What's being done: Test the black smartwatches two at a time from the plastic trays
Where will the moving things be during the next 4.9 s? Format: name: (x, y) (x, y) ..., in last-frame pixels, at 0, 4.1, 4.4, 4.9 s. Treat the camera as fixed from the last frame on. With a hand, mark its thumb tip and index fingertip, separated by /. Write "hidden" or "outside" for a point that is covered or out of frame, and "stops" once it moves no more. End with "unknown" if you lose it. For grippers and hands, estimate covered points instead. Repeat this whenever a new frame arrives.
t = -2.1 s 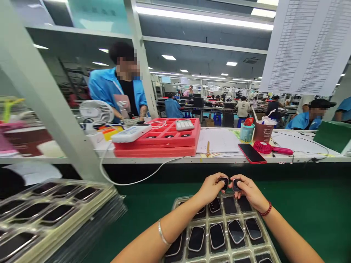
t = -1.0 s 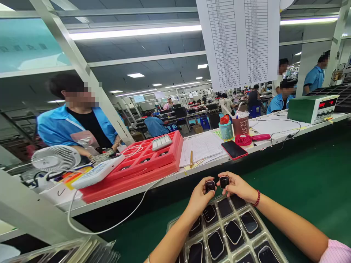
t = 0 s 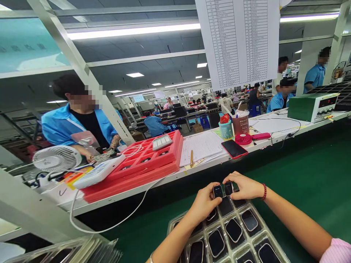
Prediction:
black smartwatch: (218, 191) (220, 209) (220, 209) (224, 206)
black smartwatch: (229, 188) (234, 199) stops
left hand: (220, 200)/(222, 187) (171, 223)/(177, 207) (213, 212)/(215, 202) (229, 214)/(227, 198)
right hand: (232, 197)/(223, 186) (261, 193)/(255, 186) (243, 196)/(240, 189) (242, 205)/(239, 195)

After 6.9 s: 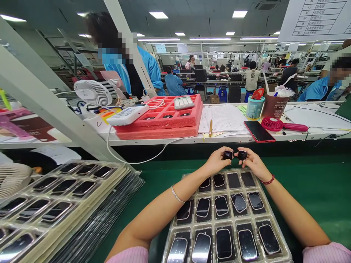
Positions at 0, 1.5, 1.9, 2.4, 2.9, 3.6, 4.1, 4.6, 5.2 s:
left hand: (231, 163)/(233, 152) (230, 163)/(234, 151) (228, 163)/(234, 151) (230, 162)/(234, 151) (231, 161)/(233, 153) (230, 161)/(234, 152) (229, 164)/(235, 152) (232, 162)/(236, 154) (232, 155)/(236, 155)
right hand: (242, 161)/(238, 149) (241, 162)/(237, 150) (243, 164)/(237, 150) (241, 162)/(237, 150) (240, 160)/(236, 151) (242, 161)/(237, 151) (242, 161)/(238, 151) (241, 159)/(238, 151) (240, 160)/(238, 158)

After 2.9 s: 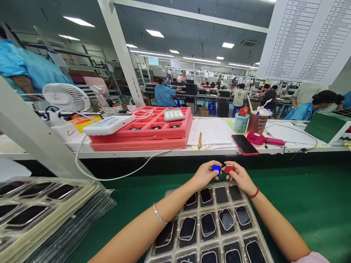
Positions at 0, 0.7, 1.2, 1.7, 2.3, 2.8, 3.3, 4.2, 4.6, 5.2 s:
right hand: (229, 174)/(225, 164) (230, 174)/(225, 164) (230, 174)/(226, 164) (229, 172)/(226, 164) (229, 173)/(227, 171) (225, 173)/(224, 168) (226, 173)/(224, 169) (227, 173)/(225, 163) (227, 174)/(225, 167) (229, 173)/(225, 166)

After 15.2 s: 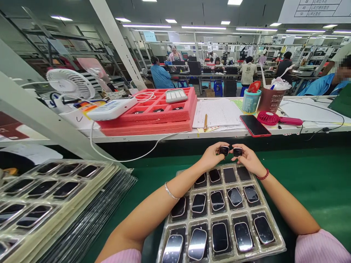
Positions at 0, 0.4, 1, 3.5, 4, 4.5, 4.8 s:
black smartwatch: (224, 150) (224, 149) outside hidden (222, 164) (225, 159) (227, 159)
black smartwatch: (237, 152) (238, 151) (248, 157) (289, 217) (250, 173) (237, 160) (239, 159)
right hand: (238, 159)/(232, 147) (238, 151)/(233, 145) (254, 155)/(246, 148) (294, 218)/(277, 197) (245, 178)/(243, 162) (241, 162)/(236, 153) (242, 162)/(236, 152)

